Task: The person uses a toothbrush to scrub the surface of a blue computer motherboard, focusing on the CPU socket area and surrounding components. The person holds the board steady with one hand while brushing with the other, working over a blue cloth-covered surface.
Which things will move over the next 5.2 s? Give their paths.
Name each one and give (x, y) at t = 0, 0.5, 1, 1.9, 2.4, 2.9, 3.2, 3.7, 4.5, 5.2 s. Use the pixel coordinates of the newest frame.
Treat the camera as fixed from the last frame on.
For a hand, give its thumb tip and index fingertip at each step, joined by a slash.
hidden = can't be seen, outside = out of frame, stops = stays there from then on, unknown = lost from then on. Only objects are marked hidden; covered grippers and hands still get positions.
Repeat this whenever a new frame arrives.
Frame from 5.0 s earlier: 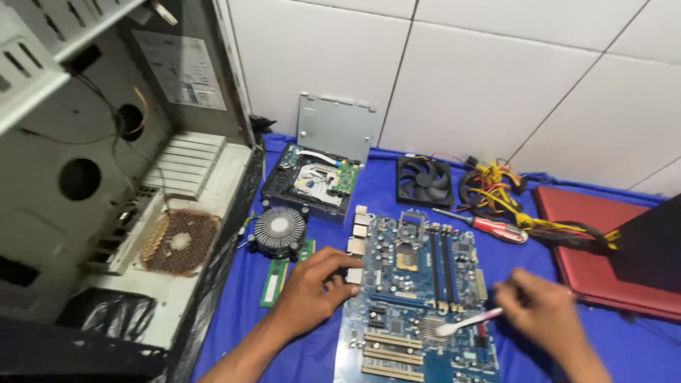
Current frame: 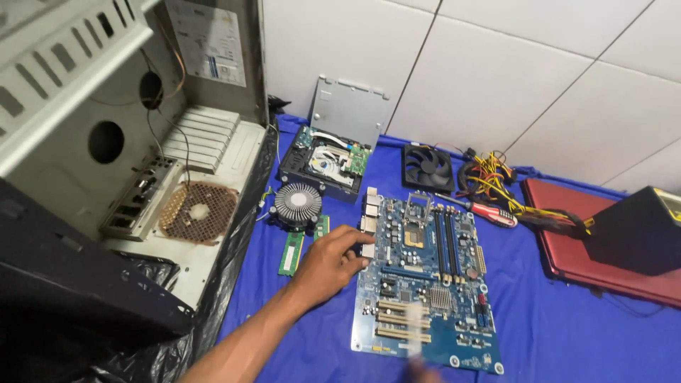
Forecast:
white and pink toothbrush: hidden hidden (389, 327) (438, 337) (449, 338) (452, 326) (488, 298) (475, 277) (484, 282) (478, 292)

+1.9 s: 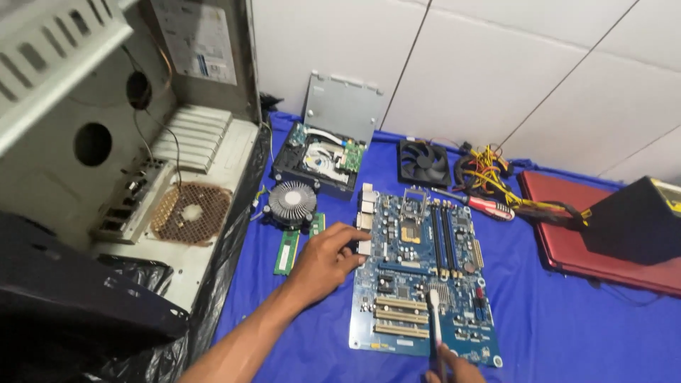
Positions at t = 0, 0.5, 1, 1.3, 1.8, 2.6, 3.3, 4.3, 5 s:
white and pink toothbrush: (437, 334) (449, 335) (451, 323) (487, 295) (473, 273) (482, 278) (477, 289) stops
right hand: (424, 371)/(440, 340) (441, 357)/(450, 342) (451, 358)/(454, 329) (507, 312)/(492, 296) (478, 258)/(489, 266) (491, 263)/(498, 273) (495, 270)/(500, 278) (496, 268)/(502, 282) (495, 267)/(506, 281)

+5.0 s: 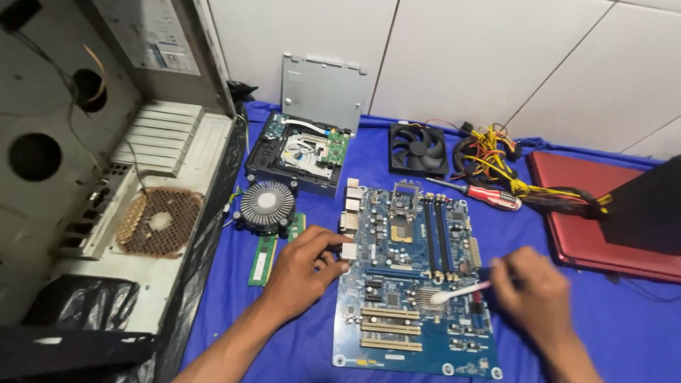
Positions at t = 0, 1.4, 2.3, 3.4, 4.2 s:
right hand: (495, 264)/(507, 280) (497, 263)/(509, 278) (502, 258)/(514, 278) (505, 260)/(515, 281) (510, 256)/(519, 277)

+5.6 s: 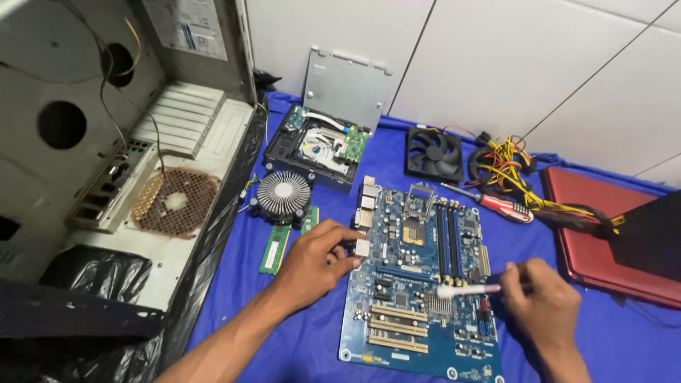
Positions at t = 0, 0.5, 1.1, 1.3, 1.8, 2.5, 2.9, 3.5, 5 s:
white and pink toothbrush: (483, 289) (485, 296) (481, 296) (487, 288) (485, 295) (487, 300) (480, 306) (481, 300) (440, 319)
right hand: (508, 267)/(520, 292) (507, 268)/(518, 290) (502, 271)/(517, 295) (512, 267)/(522, 290) (509, 269)/(520, 290) (508, 274)/(520, 293) (506, 275)/(518, 291) (509, 272)/(518, 291) (464, 308)/(465, 305)

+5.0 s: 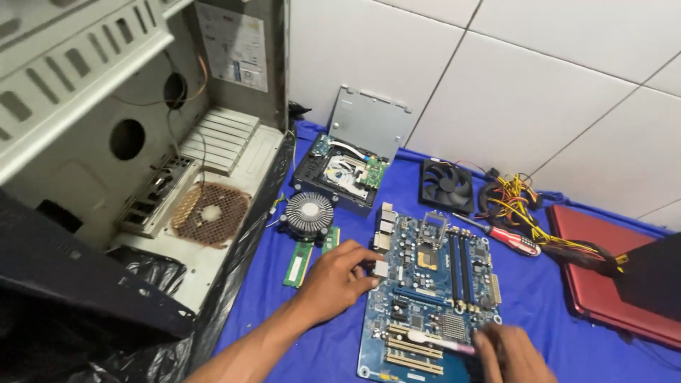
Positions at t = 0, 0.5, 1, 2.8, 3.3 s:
white and pink toothbrush: (453, 346) hidden hidden (423, 373) (396, 354)

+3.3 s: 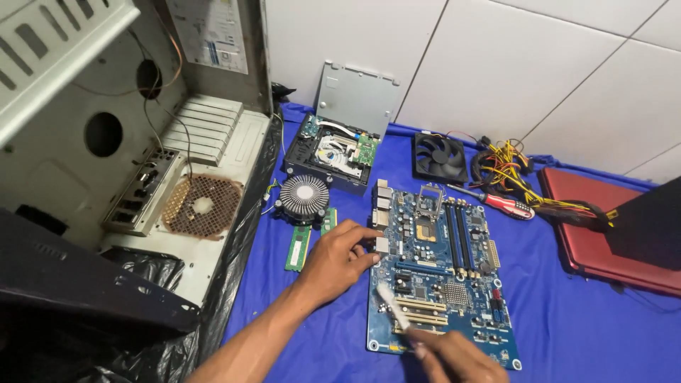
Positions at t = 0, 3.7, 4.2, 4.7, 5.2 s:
white and pink toothbrush: (402, 321) hidden (393, 299) (391, 292) (403, 259)

